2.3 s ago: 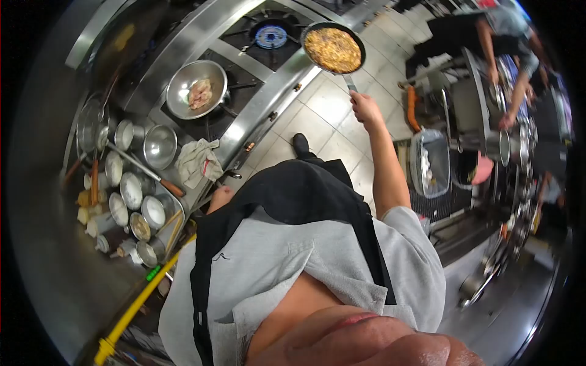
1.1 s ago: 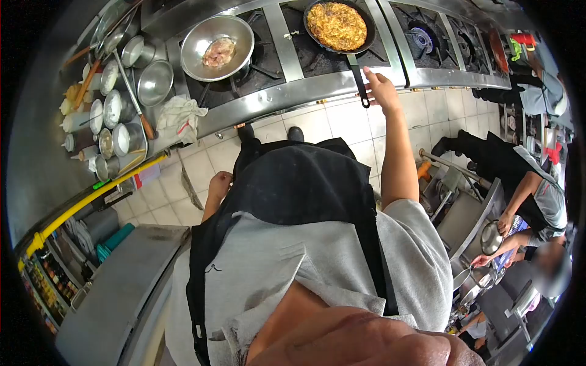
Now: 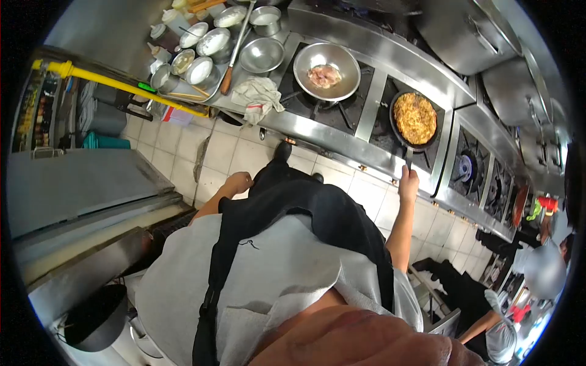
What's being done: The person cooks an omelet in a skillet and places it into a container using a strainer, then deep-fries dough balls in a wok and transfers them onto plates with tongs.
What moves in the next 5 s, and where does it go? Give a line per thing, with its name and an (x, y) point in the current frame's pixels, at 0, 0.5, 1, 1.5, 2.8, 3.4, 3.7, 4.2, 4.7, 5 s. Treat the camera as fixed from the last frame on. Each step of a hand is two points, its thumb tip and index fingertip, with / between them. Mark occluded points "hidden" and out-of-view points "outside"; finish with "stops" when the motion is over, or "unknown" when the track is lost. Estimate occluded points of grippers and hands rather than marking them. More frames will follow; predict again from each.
long ladle with wooden handle: (240, 41) (240, 41) (240, 41) (240, 41) (240, 41) (240, 41) (240, 41) (241, 36) (241, 30) (212, 13)
left hand: (253, 182)/(249, 181) (255, 175)/(251, 175) (253, 180)/(250, 179) (258, 179)/(254, 179) (265, 177)/(261, 177) (258, 181)/(253, 180) (253, 157)/(250, 157) (229, 82)/(226, 80) (237, 72)/(231, 73) (235, 80)/(229, 79)
right hand: (406, 164)/(403, 175) (408, 159)/(403, 167) (392, 216)/(388, 222) (400, 206)/(396, 209) (412, 170)/(408, 179) (411, 170)/(407, 180) (411, 166)/(406, 174) (411, 166)/(405, 173) (409, 168)/(407, 175) (437, 167)/(436, 170)

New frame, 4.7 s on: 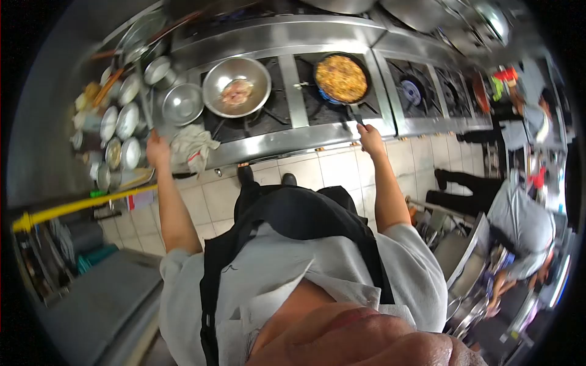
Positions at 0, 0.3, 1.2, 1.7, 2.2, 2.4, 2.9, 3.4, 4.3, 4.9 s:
long ladle with wooden handle: (144, 96) (108, 102) (401, 95) (390, 98) stops
small empty steel bowl: (182, 103) (182, 103) (182, 103) (182, 103) (185, 105) (154, 112) (123, 158) (125, 156) (144, 122) (126, 121)
left hand: (161, 137)/(157, 140) (161, 149)/(156, 150) (424, 266)/(446, 256) (266, 151)/(266, 146) (175, 115)/(172, 123) (151, 131)/(150, 136) (164, 183)/(164, 186) (131, 162)/(124, 160) (155, 143)/(152, 137) (203, 155)/(197, 145)
right hand: (358, 126)/(360, 134) (381, 112)/(382, 115) (387, 133)/(389, 135) (385, 126)/(393, 123) (401, 136)/(403, 136) (406, 144)/(406, 144) (396, 137)/(396, 137) (400, 147)/(398, 149) (396, 152)/(395, 153) (383, 160)/(383, 159)

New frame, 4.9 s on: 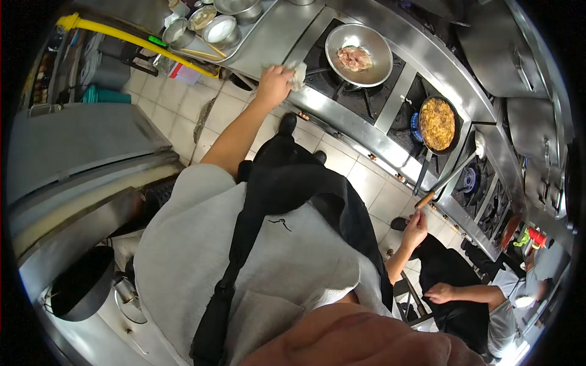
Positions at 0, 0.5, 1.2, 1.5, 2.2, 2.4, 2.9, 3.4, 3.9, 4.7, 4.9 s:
off-white cloth: (293, 75) (290, 29) (264, 49) stops
steel bowl of raw meat: (359, 55) (359, 55) (359, 55) (359, 50) (323, 23) stops
left hand: (287, 81)/(289, 69) (292, 37)/(292, 27) (296, 41)/(295, 32) (333, 38)/(326, 49) outside outside/(293, 3) outside (280, 19)/outside (306, 79)/(314, 76) (296, 103)/(301, 97) (304, 106)/(308, 101)
right hand: (418, 212)/(417, 211) (382, 179)/(383, 177) (378, 101)/(380, 104) (345, 99)/(348, 100) (356, 144)/(359, 144) (355, 151)/(358, 152) (347, 137)/(350, 137) (347, 138)/(351, 138) (414, 155)/(407, 163) stops

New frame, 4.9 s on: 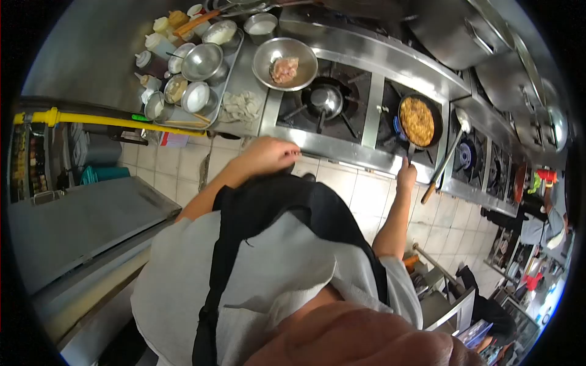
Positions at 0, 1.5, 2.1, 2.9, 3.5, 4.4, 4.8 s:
black skillet: (419, 121) (413, 130) (411, 130) (420, 126) (418, 125) (412, 126) (413, 130)
left hand: (294, 158)/(296, 151) (266, 146)/(266, 137) (272, 135)/(275, 127) (264, 144)/(266, 135) (271, 162)/(272, 154) (284, 171)/(286, 162) (280, 170)/(282, 161)
right hand: (405, 160)/(402, 170) (399, 171)/(391, 176) (395, 169)/(392, 174) (399, 156)/(393, 161) (392, 184)/(389, 184) (395, 158)/(390, 161) (396, 166)/(394, 174)

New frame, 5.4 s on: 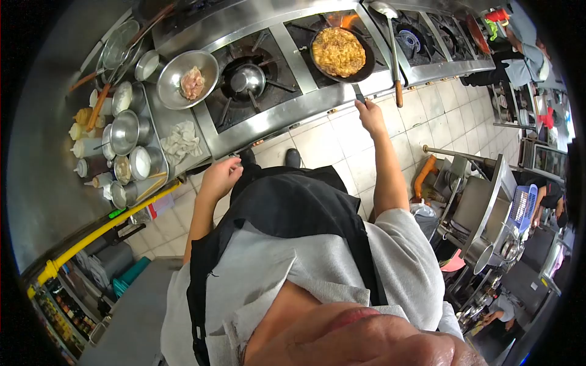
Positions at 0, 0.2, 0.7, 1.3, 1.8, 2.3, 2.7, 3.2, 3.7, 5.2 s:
black skillet: (342, 55) (350, 50) (436, 104) (441, 142) (462, 146) (437, 135) (355, 47) (342, 38) stops
golden omelet: (338, 52) (349, 50) (437, 100) (438, 139) (478, 139) (438, 138) (355, 47) (341, 37) (341, 40) (341, 43)
left hand: (241, 171)/(239, 162) (243, 172)/(241, 163) (272, 168)/(272, 159) (296, 165)/(297, 156) (307, 166)/(310, 158) (298, 169)/(299, 162) (276, 168)/(276, 160) (268, 169)/(268, 157) (294, 293)/(342, 268) (237, 202)/(235, 202)
right hand: (356, 101)/(359, 106) (363, 97)/(363, 106) (424, 151)/(420, 160) (426, 179)/(422, 186) (443, 183)/(438, 190) (417, 175)/(412, 181) (359, 92)/(358, 101) (352, 80)/(354, 89) (347, 83)/(355, 88) (355, 86)/(361, 93)

